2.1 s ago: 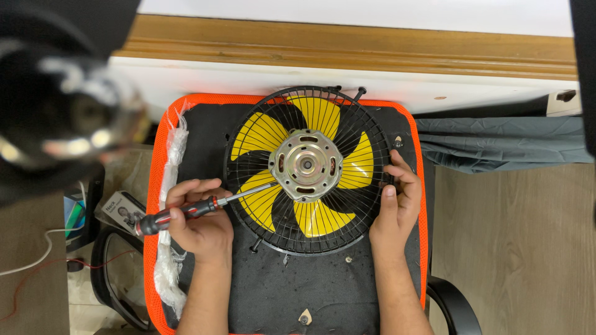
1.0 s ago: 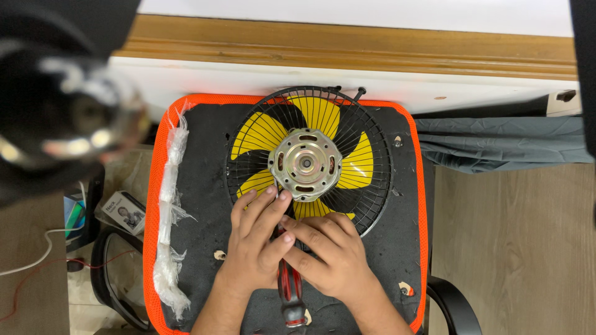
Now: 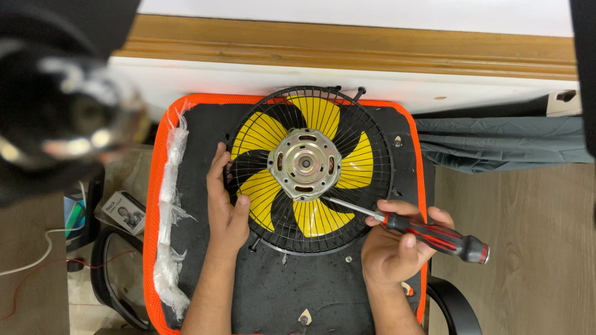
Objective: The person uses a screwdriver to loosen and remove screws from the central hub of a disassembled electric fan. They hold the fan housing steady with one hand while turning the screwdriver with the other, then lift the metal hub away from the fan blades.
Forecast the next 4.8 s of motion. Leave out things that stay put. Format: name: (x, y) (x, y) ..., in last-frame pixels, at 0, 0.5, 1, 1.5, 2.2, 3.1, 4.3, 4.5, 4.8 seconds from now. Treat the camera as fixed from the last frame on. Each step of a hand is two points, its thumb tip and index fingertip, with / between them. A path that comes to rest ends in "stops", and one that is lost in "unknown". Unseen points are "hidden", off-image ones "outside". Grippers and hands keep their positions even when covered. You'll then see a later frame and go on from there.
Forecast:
red and black screwdriver: (408, 226) (398, 224) (397, 224) (396, 224) (398, 222) (398, 223) (398, 219) stops
right hand: (412, 235)/(431, 208) (392, 225)/(417, 216) (397, 236)/(435, 204) (398, 234)/(430, 210) (388, 220)/(423, 215) (387, 218)/(420, 213) (398, 225)/(422, 203) stops

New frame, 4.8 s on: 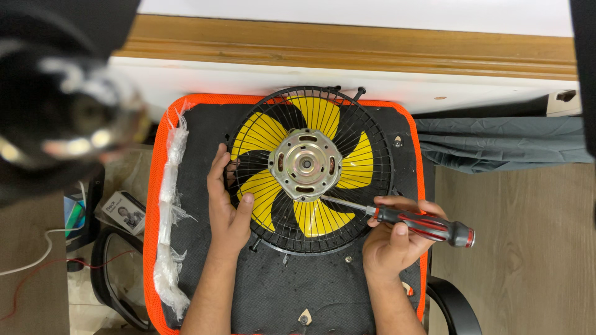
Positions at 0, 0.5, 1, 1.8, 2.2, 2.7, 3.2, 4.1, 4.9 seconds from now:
right hand: (401, 223)/(423, 200) (398, 220)/(423, 201) (397, 219)/(423, 200) (399, 216)/(424, 198) (399, 216)/(423, 198) (399, 214)/(422, 196) (399, 214)/(422, 196) (389, 216)/(435, 196) (391, 219)/(426, 201)

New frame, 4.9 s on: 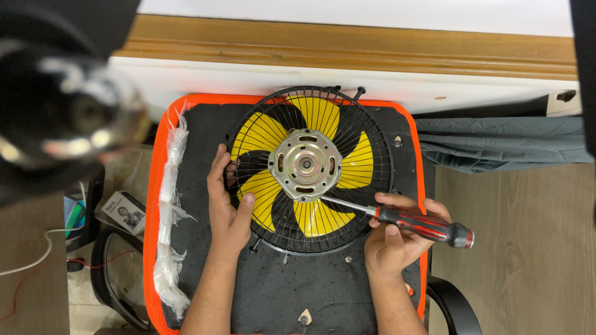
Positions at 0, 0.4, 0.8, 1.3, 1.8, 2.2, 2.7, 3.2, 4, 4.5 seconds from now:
right hand: (392, 219)/(426, 201) (392, 211)/(426, 204) (394, 215)/(425, 204) (389, 212)/(423, 204) (392, 215)/(426, 202) (393, 213)/(426, 200) (394, 212)/(426, 200) (395, 211)/(426, 198) (395, 211)/(425, 198) (391, 211)/(442, 190)

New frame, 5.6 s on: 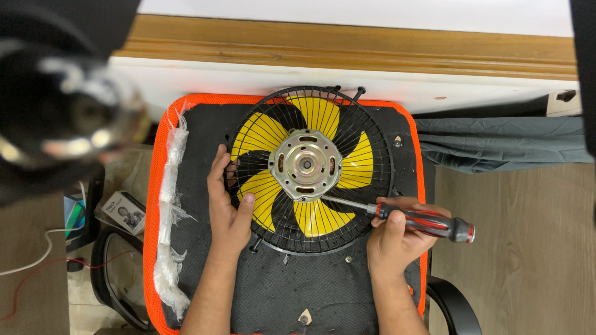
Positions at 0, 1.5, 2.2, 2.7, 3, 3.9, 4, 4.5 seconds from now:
right hand: (396, 211)/(419, 204) (394, 212)/(429, 198) (396, 212)/(429, 198) (396, 211)/(426, 195) stops

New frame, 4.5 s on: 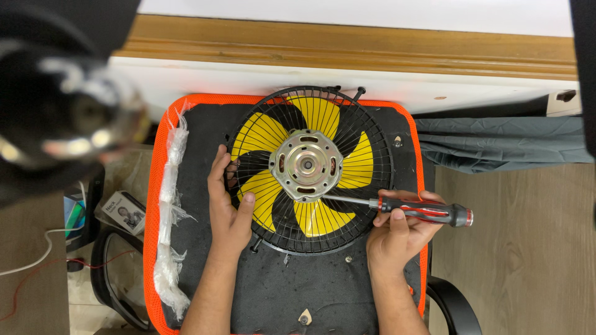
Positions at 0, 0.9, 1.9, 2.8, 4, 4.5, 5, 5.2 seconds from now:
red and black screwdriver: (400, 207) (399, 210) (399, 214) stops
right hand: (396, 207)/(425, 192) (396, 205)/(425, 198) (398, 217)/(433, 196) (398, 213)/(432, 201) (400, 221)/(430, 207) (398, 224)/(432, 206) (401, 219)/(431, 206) (401, 218)/(431, 205)

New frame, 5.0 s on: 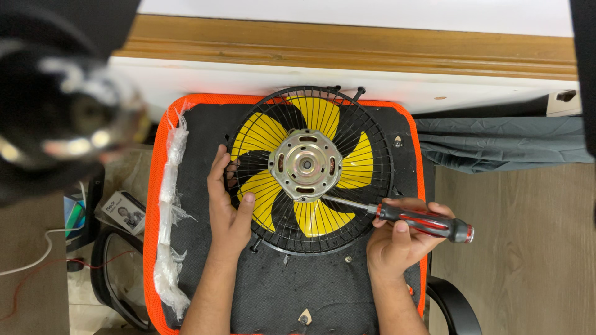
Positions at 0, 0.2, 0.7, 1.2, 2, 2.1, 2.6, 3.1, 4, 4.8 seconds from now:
right hand: (401, 219)/(431, 206) (402, 219)/(432, 205) (402, 217)/(433, 203) (401, 217)/(432, 201) (402, 213)/(431, 196) (402, 212)/(431, 196) (404, 211)/(430, 194) (404, 209)/(429, 193) (404, 206)/(429, 193) (404, 208)/(428, 198)

